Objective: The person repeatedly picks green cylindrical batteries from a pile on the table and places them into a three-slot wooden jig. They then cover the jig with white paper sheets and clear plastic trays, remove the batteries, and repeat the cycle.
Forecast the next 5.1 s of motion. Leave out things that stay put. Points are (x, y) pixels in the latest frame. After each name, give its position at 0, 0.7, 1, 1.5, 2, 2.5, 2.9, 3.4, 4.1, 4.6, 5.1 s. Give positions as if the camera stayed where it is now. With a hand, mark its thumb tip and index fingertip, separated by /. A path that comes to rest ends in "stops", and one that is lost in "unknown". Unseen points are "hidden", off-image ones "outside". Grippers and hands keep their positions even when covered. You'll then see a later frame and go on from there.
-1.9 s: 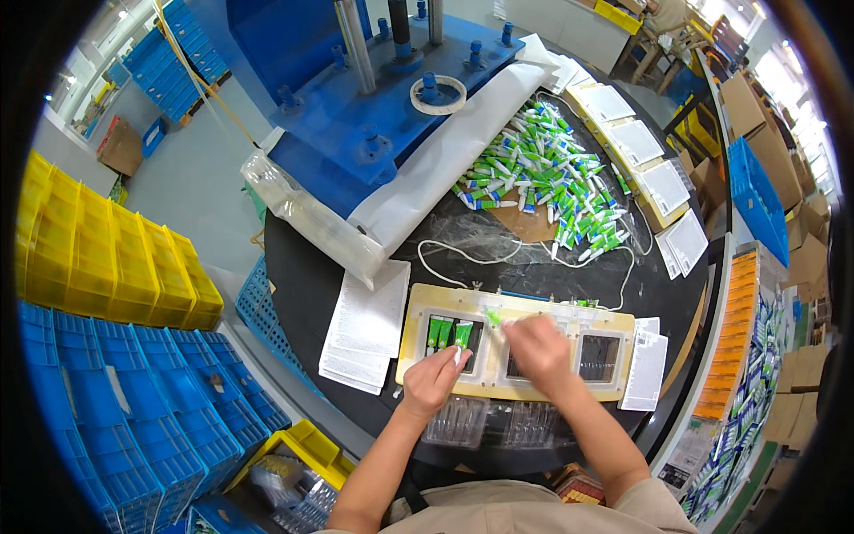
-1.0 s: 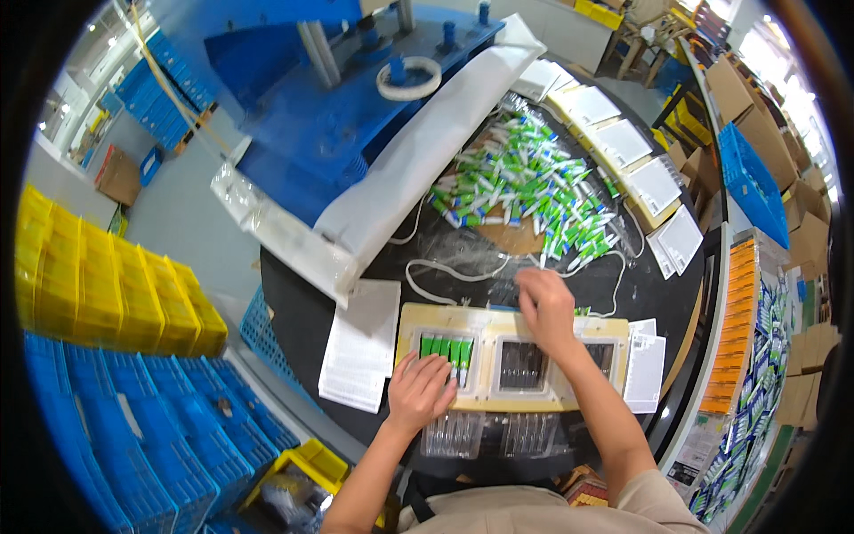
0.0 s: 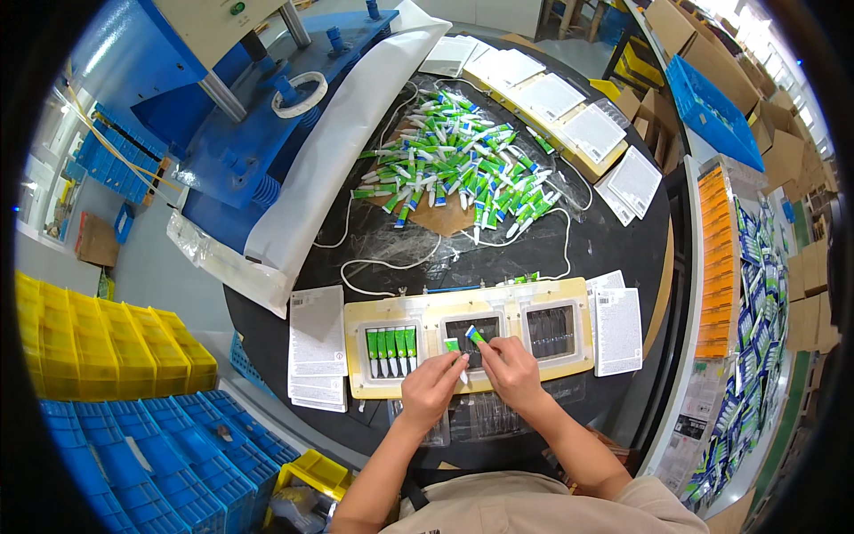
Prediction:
green and white tube: (456, 356) (457, 339) stops
green and white tube: hidden hidden hidden (409, 221) (477, 347) (476, 339) stops
green and white tube: hidden hidden hidden (506, 257) (492, 340) stops
green and white tube: hidden hidden hidden hidden hidden hidden hidden (525, 291) (497, 339) stops
left hand: (452, 368)/(465, 355) (461, 364)/(460, 354) (461, 350)/(457, 340) (404, 232)/(398, 227) (468, 362)/(479, 350) (486, 374)/(477, 349) (495, 384)/(491, 353) (491, 375)/(485, 343) (489, 376)/(484, 346) (487, 376)/(481, 343) (483, 217)/(495, 204)
right hand: (487, 357)/(481, 344) (484, 342)/(478, 332) (490, 271)/(490, 263) (516, 273)/(515, 259) (500, 371)/(494, 351) (508, 319)/(504, 307) (476, 219)/(495, 221) (525, 297)/(531, 290) (504, 367)/(498, 351) (500, 371)/(494, 354) (512, 235)/(510, 232)

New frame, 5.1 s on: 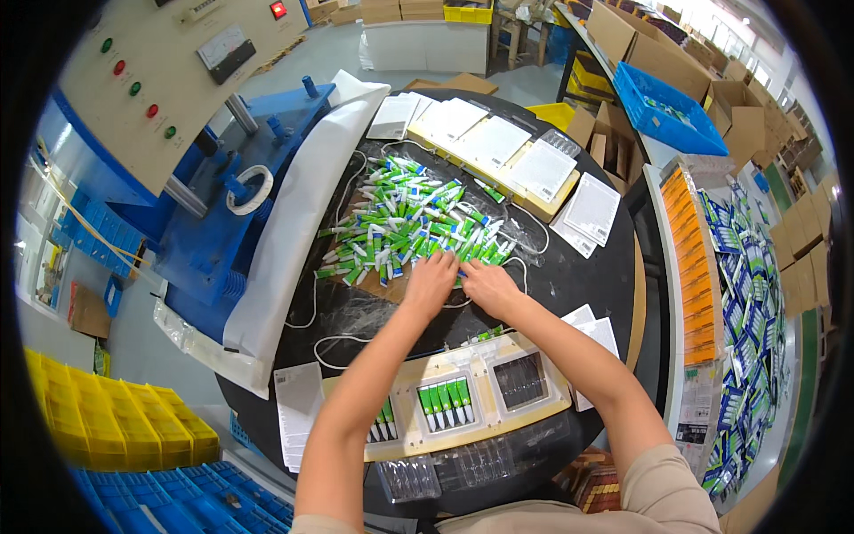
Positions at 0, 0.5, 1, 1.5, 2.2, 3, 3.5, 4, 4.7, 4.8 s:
green and white tube: (462, 272) (520, 379) (517, 374) (510, 373) stops
green and white tube: hidden hidden hidden hidden hidden (556, 370) (541, 367) (542, 367) (527, 364) (528, 364)
left hand: (444, 277)/(453, 262) (444, 292)/(448, 283) (500, 402)/(503, 388) (504, 386)/(498, 385) (501, 393)/(496, 377) (515, 405)/(527, 387) (514, 402)/(521, 384) (518, 404)/(525, 384) (511, 407)/(515, 389) (511, 408)/(515, 390)
right hand: (475, 289)/(473, 286) (527, 398)/(527, 388) (523, 404)/(520, 387) (517, 405)/(512, 393) (520, 356)/(516, 348) (554, 378)/(558, 367) (541, 385)/(545, 378) (548, 396)/(544, 385) (529, 394)/(522, 382) (533, 386)/(526, 375)

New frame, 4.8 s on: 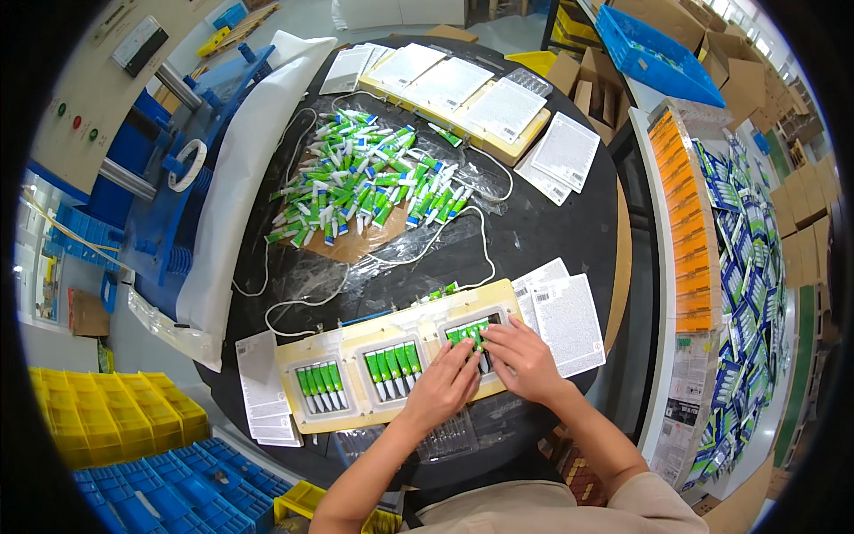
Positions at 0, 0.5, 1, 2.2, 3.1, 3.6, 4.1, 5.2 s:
green and white tube: hidden hidden (517, 323) (514, 330) (494, 327) (489, 319) (496, 323) hidden
white printed paper card: (260, 375) (260, 375) (260, 375) (260, 375) (260, 375) (260, 375) (262, 380) (318, 406)
white printed paper card: (568, 324) (568, 324) (568, 324) (568, 324) (568, 324) (568, 324) (563, 329) (414, 376)
left hand: (474, 376)/(476, 355) (477, 376)/(463, 345) (502, 388)/(494, 352) (495, 383)/(494, 348) (493, 383)/(490, 349) (490, 377)/(482, 342) (293, 407)/(254, 379) (337, 438)/(329, 413)
right hand: (497, 351)/(488, 339) (461, 207)/(465, 205) (520, 329)/(517, 323) (531, 362)/(529, 347) (513, 375)/(507, 355) (506, 355)/(502, 338) (581, 362)/(571, 336) (446, 411)/(434, 393)

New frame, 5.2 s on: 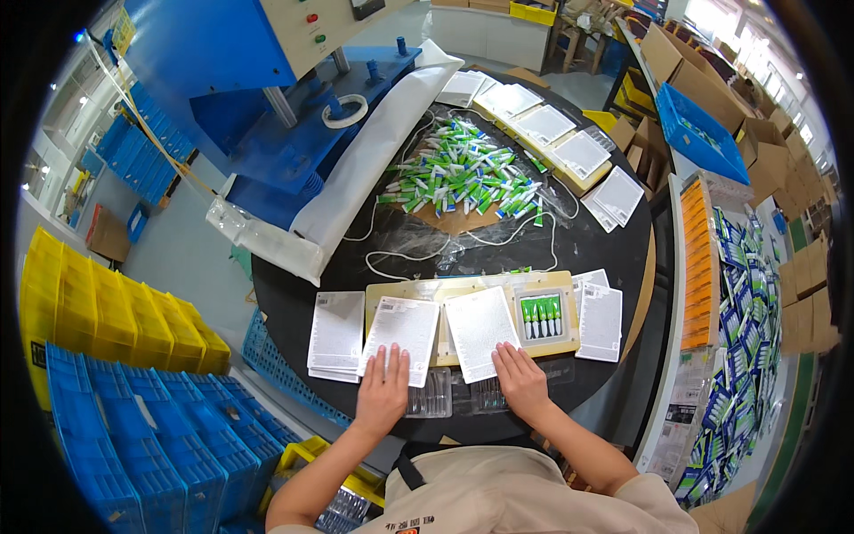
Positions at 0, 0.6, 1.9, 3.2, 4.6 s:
white printed paper card: (600, 322) (600, 322) (597, 323) (593, 318) (544, 321)
left hand: (397, 380)/(400, 353) (412, 372)/(412, 347) (421, 339)/(414, 303) (466, 340)/(447, 303) (455, 387)/(449, 354)
right hand: (500, 371)/(494, 353) (492, 366)/(490, 345) (592, 357)/(592, 335) (601, 359)/(597, 334) (534, 366)/(533, 332)

